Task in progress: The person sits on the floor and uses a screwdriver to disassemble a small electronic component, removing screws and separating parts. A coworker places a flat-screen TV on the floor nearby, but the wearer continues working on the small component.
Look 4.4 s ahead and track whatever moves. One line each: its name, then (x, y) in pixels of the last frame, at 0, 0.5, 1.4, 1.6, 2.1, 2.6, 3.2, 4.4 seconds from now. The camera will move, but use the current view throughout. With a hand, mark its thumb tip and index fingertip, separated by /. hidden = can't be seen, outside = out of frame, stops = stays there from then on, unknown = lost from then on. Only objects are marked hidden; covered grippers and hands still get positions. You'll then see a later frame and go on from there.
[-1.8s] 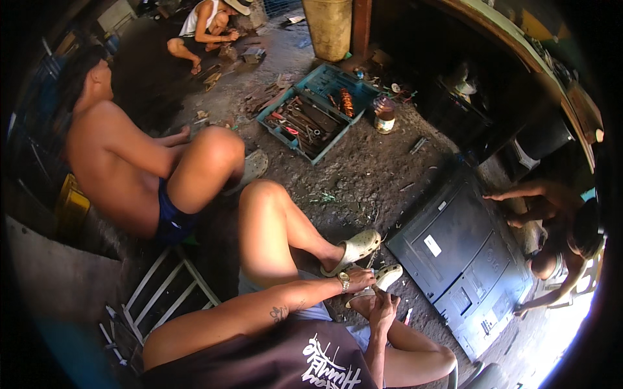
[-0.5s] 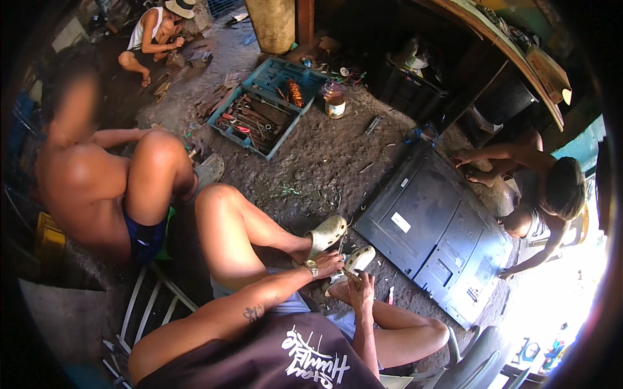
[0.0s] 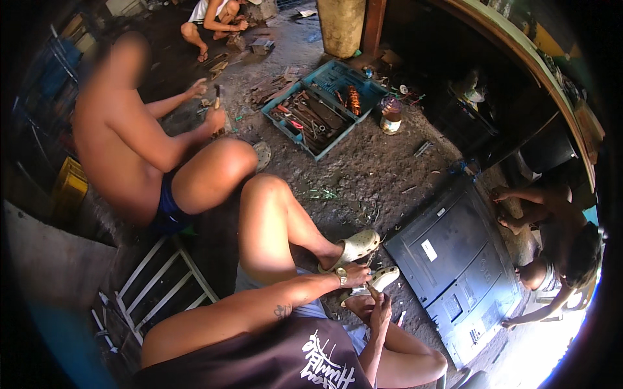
wooden-handled screwdriver: (374, 292) (375, 294) (380, 301) (381, 305) (390, 304) (392, 303) (376, 293) (352, 287)
left hand: (363, 284)/(364, 280) (363, 286)/(368, 280) (357, 279)/(355, 275) (358, 273)/(357, 272) (361, 272)/(359, 269) (365, 281)/(365, 278) (383, 218)/(382, 220) (360, 240)/(360, 237)
right hand: (377, 295)/(380, 292) (379, 299)/(379, 295) (382, 308)/(386, 303) (381, 308)/(385, 303) (390, 307)/(394, 302) (394, 306)/(395, 303) (374, 290)/(375, 286) (353, 285)/(353, 293)

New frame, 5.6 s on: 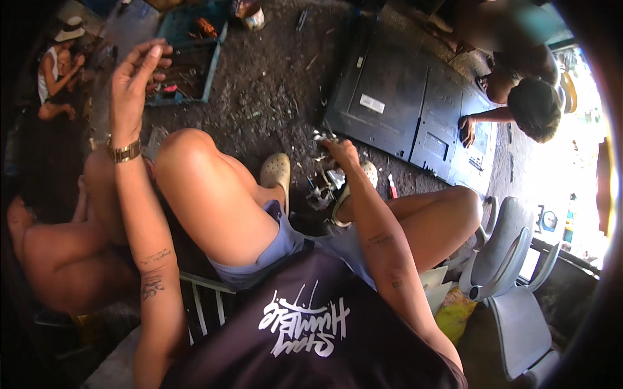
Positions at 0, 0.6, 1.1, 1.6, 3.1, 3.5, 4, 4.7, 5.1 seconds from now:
wooden-handled screwdriver: (329, 143) (313, 175) (321, 176) (328, 165) (495, 152) (480, 154) (393, 140) hidden hidden
metal fan motor with shaft: (324, 189) (324, 189) (327, 183) (312, 139) (424, 130) (426, 156) (353, 111) (314, 130) (332, 128)
small shiny metal bracket: (320, 136) (264, 135) stops
left hand: (153, 50)/(163, 43) (236, 155)/(238, 154) unknown
right hand: (323, 139)/(332, 154) (309, 177)/(314, 175) (317, 184)/(326, 181) (327, 172)/(334, 170) (483, 125)/(470, 125) (434, 110)/(409, 101) (359, 149)/(365, 135) (350, 175)/(356, 156) (382, 149)/(380, 127)

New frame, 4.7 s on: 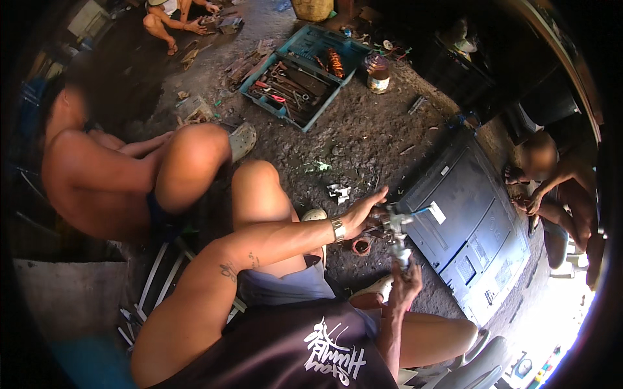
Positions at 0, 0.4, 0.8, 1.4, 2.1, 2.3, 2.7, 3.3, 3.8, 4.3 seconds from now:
wooden-handled screwdriver: hidden hidden hidden (368, 290) (367, 269) (366, 260) (366, 260) (366, 260) (366, 260) (361, 262)
metal fan motor with shaft: (394, 224) (416, 235) (416, 237) (409, 208) (425, 245) (425, 245) (426, 255) (398, 198) (380, 196) (378, 177)
left hand: (390, 194)/(390, 205) (408, 209)/(419, 236) (413, 236)/(420, 228) (416, 207)/(413, 196) (417, 265)/(428, 219) (411, 273)/(432, 214) (412, 280)/(433, 238) (401, 228)/(403, 189) (375, 221)/(386, 185) (373, 202)/(391, 165)
right hand: (395, 267)/(407, 255) (431, 261)/(439, 244) (423, 256)/(439, 245) (374, 269)/(379, 265) (448, 251)/(441, 244) (451, 255)/(440, 252) (461, 260)/(444, 249) (430, 257)/(429, 252) (404, 284)/(410, 286) (364, 264)/(367, 258)

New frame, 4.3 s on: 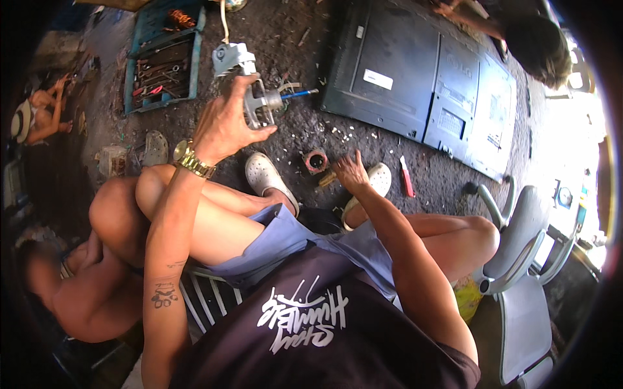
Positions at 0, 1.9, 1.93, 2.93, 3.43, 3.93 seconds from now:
wooden-handled screwdriver: (328, 178) (308, 278) stops
metal fan motor with shaft: (251, 97) (271, 113) (272, 113) (302, 125) (302, 129) (301, 123)
left hand: (269, 126)/(255, 75) (284, 134)/(274, 94) (287, 138)/(275, 97) (314, 143)/(301, 110) (311, 147)/(300, 109) (306, 136)/(292, 103)
right hand: (338, 173)/(337, 166) (343, 163)/(351, 160) (346, 154)/(352, 148) (343, 121)/(346, 129) (342, 124)/(339, 130) (338, 133)/(343, 117)

